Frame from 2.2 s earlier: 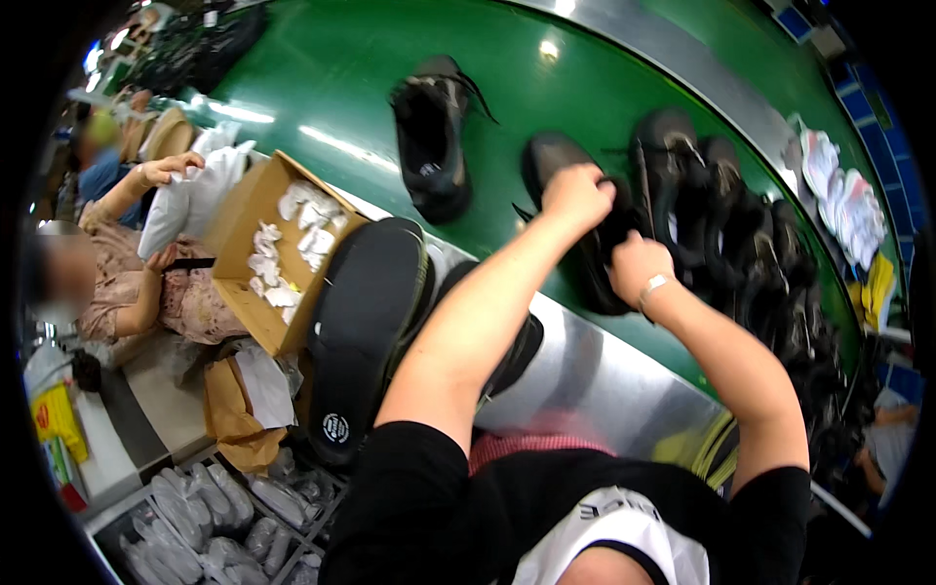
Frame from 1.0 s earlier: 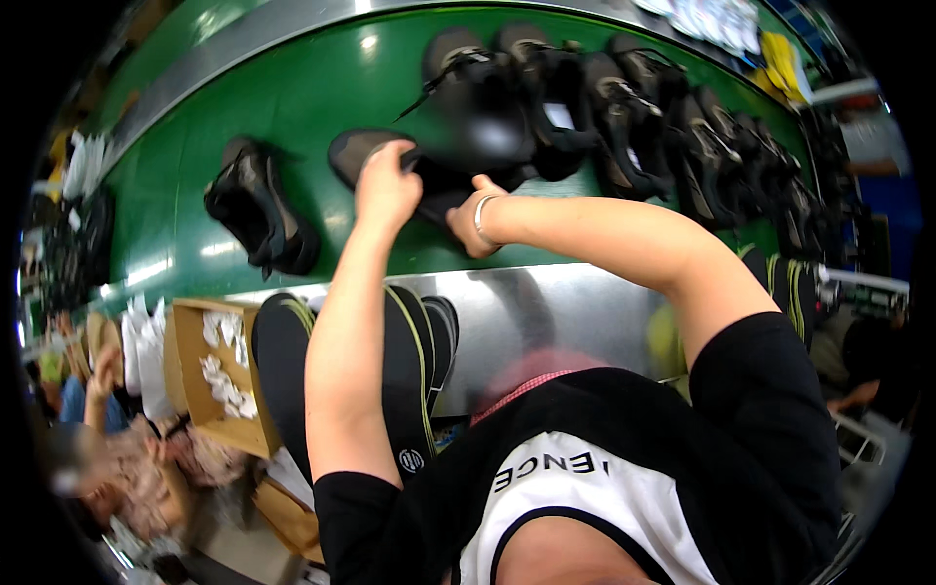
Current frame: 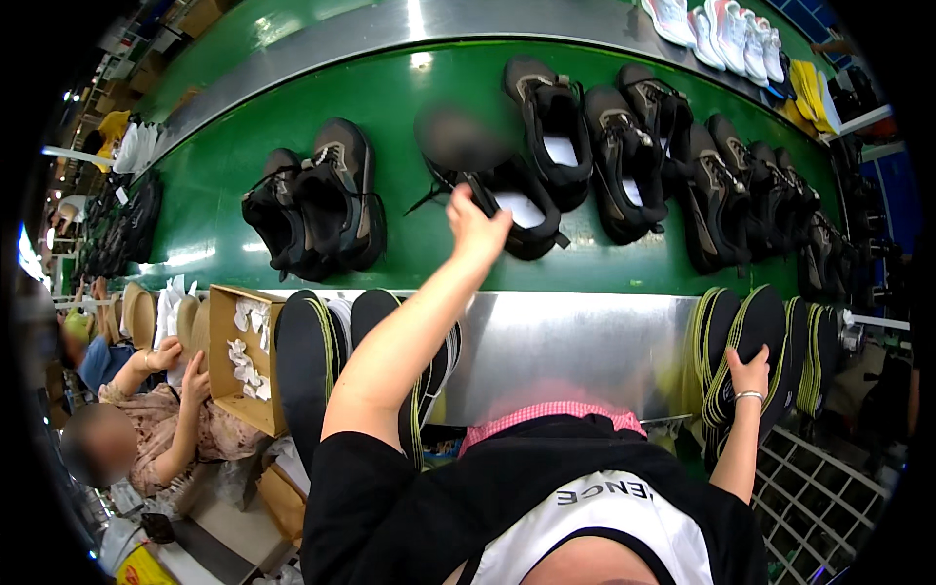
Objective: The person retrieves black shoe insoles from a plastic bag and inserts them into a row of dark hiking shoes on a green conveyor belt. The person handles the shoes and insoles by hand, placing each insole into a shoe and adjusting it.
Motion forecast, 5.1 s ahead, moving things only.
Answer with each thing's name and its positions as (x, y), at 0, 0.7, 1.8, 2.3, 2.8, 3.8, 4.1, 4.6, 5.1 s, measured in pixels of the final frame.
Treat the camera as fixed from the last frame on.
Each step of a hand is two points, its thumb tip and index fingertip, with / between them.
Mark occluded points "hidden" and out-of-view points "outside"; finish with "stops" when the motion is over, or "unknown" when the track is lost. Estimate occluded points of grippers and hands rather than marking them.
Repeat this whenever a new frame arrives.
dark hiking shoe: (490, 183) (504, 195) (504, 195) (474, 188) (475, 196) (462, 202) stops
black insole with yellow-green underside: (752, 348) (679, 241) (552, 179) (567, 193) (523, 196) (484, 198) (485, 197) (478, 194) (581, 244)
left hand: (507, 213)/(467, 191) (488, 83)/(448, 77) (523, 127)/(550, 128) (489, 136)/(478, 139) (483, 139)/(470, 138) (462, 145)/(462, 149) (459, 145)/(460, 149) (452, 144)/(454, 148) (449, 149)/(453, 154)
right hand: (730, 351)/(765, 347) (704, 298)/(704, 256) (573, 223)/(577, 208) (591, 218)/(609, 213) (560, 211)/(563, 204) (496, 216)/(503, 213) (497, 217)/(501, 215) (484, 216)/(492, 213) (650, 270)/(674, 278)

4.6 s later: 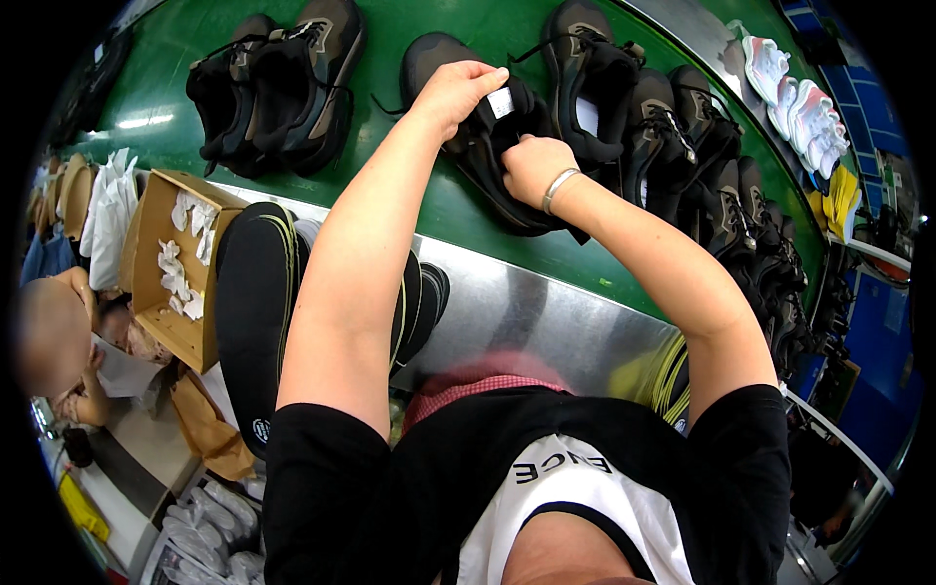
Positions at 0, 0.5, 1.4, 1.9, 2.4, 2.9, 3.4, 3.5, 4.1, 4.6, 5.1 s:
dark hiking shoe: (483, 137) (483, 145) (483, 142) (483, 142) (483, 142) (483, 142) (483, 142) (483, 142) (483, 142) (483, 142) (466, 127)
dark hiking shoe: (588, 82) (588, 82) (594, 94) (571, 82) (561, 82) (536, 65) (536, 65) (536, 65) (536, 65) (536, 65) (526, 81)
black insole with yellow-green underside: (509, 140) (630, 265) (559, 347) (554, 351) (555, 351) (675, 340) (708, 394) (697, 400) stops
left hand: (507, 74)/(503, 78) (499, 78)/(498, 84) (587, 52)/(597, 14) (589, 19)/(580, 23) (581, 15)/(572, 21) (566, 138)/(526, 89) (584, 146)/(550, 129) (588, 155)/(558, 133) (274, 370)/(208, 339) (273, 357)/(218, 332) (519, 233)/(498, 190)
right hand: (510, 169)/(516, 167) (693, 334)/(706, 346) (586, 412)/(597, 397) (587, 404)/(596, 398) (590, 407)/(598, 402) (663, 453)/(682, 437) (689, 423)/(694, 426) (699, 420)/(704, 418) (670, 370)/(675, 350) (645, 392)/(654, 373) (572, 189)/(569, 155)

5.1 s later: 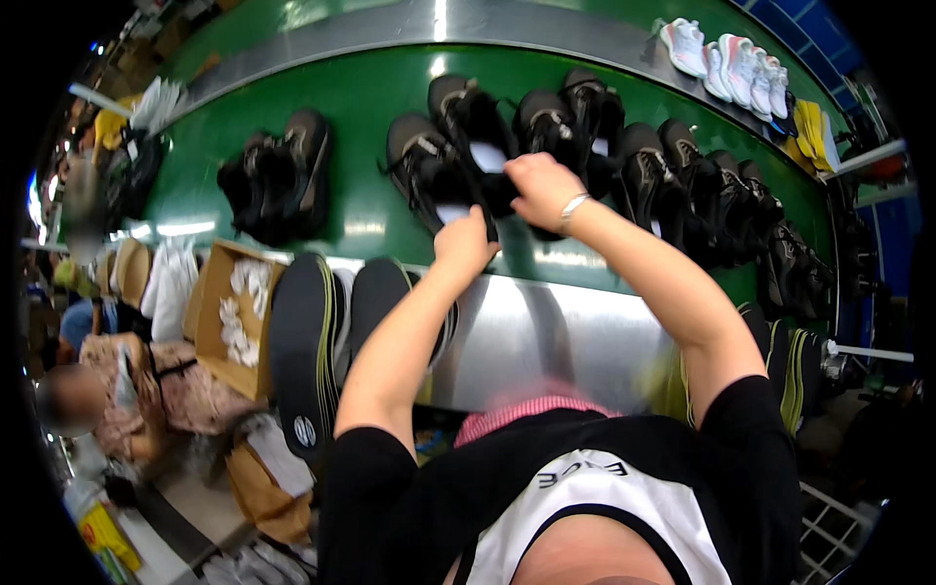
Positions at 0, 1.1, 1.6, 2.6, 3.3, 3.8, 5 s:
dark hiking shoe: (436, 183) (573, 40) (597, 29) stops
dark hiking shoe: (477, 139) (621, 58) (646, 49) stops
dark hiking shoe: (547, 139) (547, 139) (547, 139) (517, 167) (521, 170) (506, 182) (529, 169)
black insole with yellow-green underside: hidden hidden (778, 349) (749, 360) (710, 255) (598, 206) (727, 234)
left hand: (496, 251)/(472, 223) (580, 45)/(578, 26) (555, 176)/(542, 128) (523, 118)/(518, 121) (524, 122)/(518, 128) (520, 153)/(519, 138) (542, 147)/(537, 125)
right hand: (520, 200)/(510, 176) (638, 61)/(643, 43) (784, 251)/(788, 238) (739, 372)/(757, 379) (738, 311)/(739, 301) (636, 221)/(643, 217) (739, 276)/(745, 261)

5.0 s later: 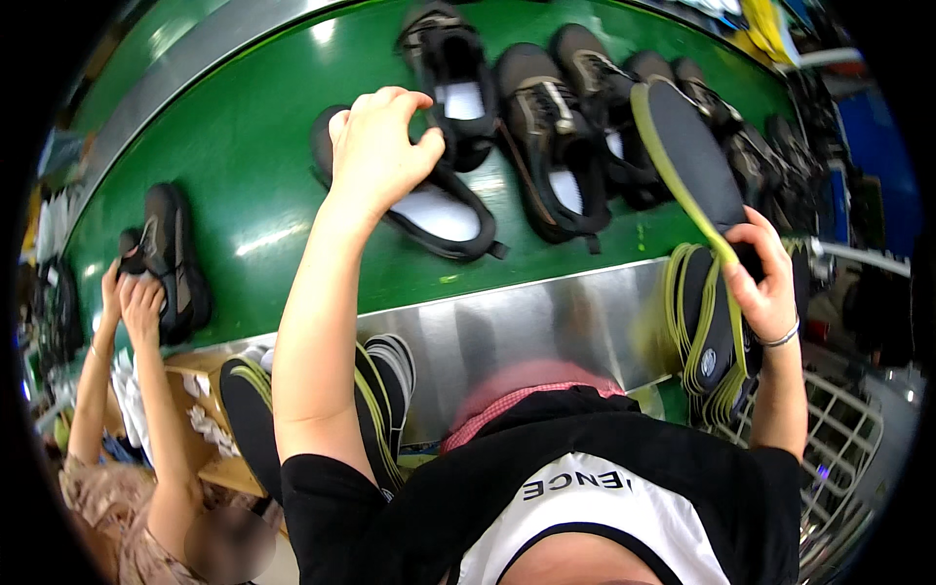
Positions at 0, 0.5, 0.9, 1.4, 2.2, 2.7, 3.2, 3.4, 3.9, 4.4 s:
dark hiking shoe: (412, 193) (412, 193) (402, 183) (505, 158) hidden hidden hidden hidden hidden (453, 180)
dark hiking shoe: (450, 85) (450, 85) (413, 151) (526, 127) hidden hidden hidden hidden hidden hidden
dark hiking shoe: (551, 143) (551, 143) (531, 149) (622, 135) hidden hidden hidden hidden hidden hidden
dark hiking shoe: (605, 105) (605, 105) (594, 109) (657, 88) hidden hidden hidden hidden hidden hidden
black insole with yellow-green underside: (699, 183) (703, 339) (703, 305) stops
black insole with yellow-green underside: hidden hidden hidden hidden hidden (407, 501) (408, 498) (405, 494) (395, 524) outside
black insole with yellow-green underside: hidden hidden hidden hidden hidden (419, 510) (427, 482) (424, 481) (415, 504) (378, 535)
left hand: (430, 135)/(415, 104) (494, 223)/(475, 191) (476, 240)/(457, 219) (610, 229)/(591, 208) (464, 472)/(462, 469) (449, 490)/(452, 486) (435, 467)/(444, 471) (427, 468)/(438, 474) (428, 503)/(427, 503) (417, 556)/(394, 555)
right hand: (727, 272)/(734, 248) (693, 302)/(706, 275) (568, 159)/(569, 120) (670, 149)/(670, 116) (578, 387)/(557, 379) (469, 472)/(469, 468) (421, 465)/(416, 460) (418, 461)/(414, 457) (420, 487)/(416, 484) (433, 545)/(411, 537)

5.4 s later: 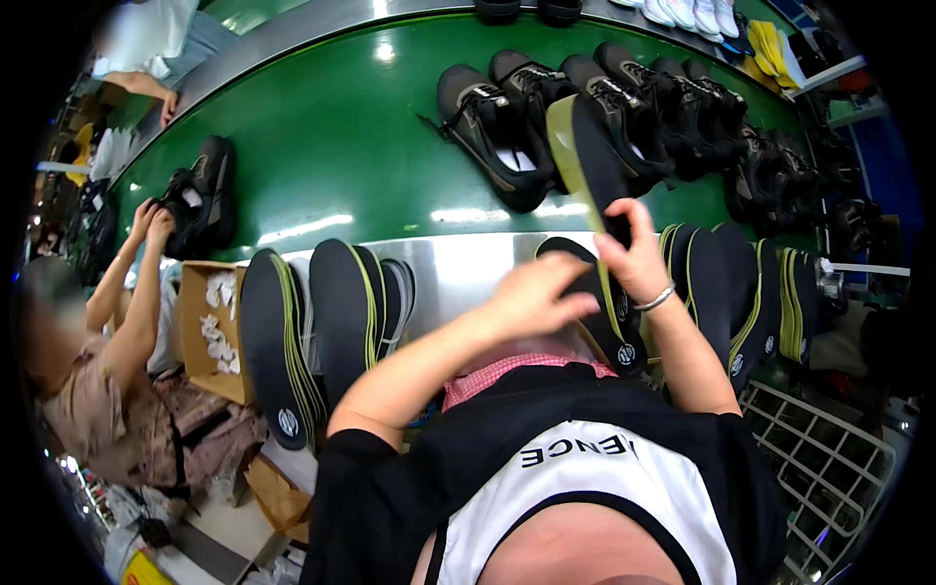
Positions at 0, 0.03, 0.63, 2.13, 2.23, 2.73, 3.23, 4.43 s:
dark hiking shoe: (494, 137) (494, 137) (494, 137) (471, 136) (469, 134) (463, 129) (459, 132) (365, 115)
black insole with yellow-green underside: (592, 175) (615, 176) (552, 117) (500, 158) (500, 156) (498, 159) hidden hidden
left hand: (582, 299)/(587, 262) (570, 265)/(570, 233) (472, 29)/(472, 30) (478, 95)/(473, 98) (476, 96)/(471, 98) (476, 97)/(469, 96) (470, 96)/(465, 97) (401, 99)/(390, 76)
right hand: (593, 242)/(612, 214) (610, 231)/(625, 207) (615, 190)/(624, 189) (498, 171)/(501, 165) (498, 177)/(501, 165) (494, 184)/(502, 165) (487, 167)/(489, 165) (583, 351)/(612, 318)

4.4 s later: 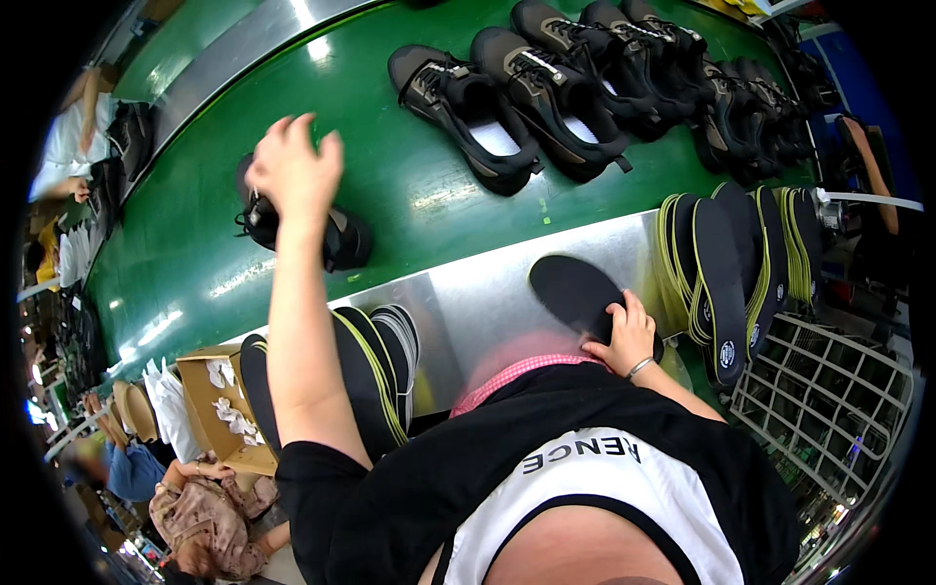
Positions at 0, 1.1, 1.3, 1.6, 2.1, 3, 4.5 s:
dark hiking shoe: (465, 120) (452, 148) (453, 150) (451, 151) (455, 152) (440, 134) (453, 123)
dark hiking shoe: (550, 102) (550, 102) (550, 102) (550, 102) (550, 102) (550, 102) (668, 119)
black insole with yellow-green underside: (588, 303) (495, 177) (499, 167) (476, 159) (497, 185) hidden hidden
left hand: (331, 140)/(311, 117) (441, 112)/(450, 99) (441, 104)/(449, 97) (439, 106)/(446, 98) (434, 110)/(442, 102) (395, 130)/(400, 107) (652, 92)/(650, 76)
right hand: (590, 346)/(613, 307) (512, 208)/(515, 166) (535, 207)/(550, 182) (495, 175)/(496, 169) (492, 196)/(494, 188) (476, 212)/(476, 189) (662, 109)/(665, 77)

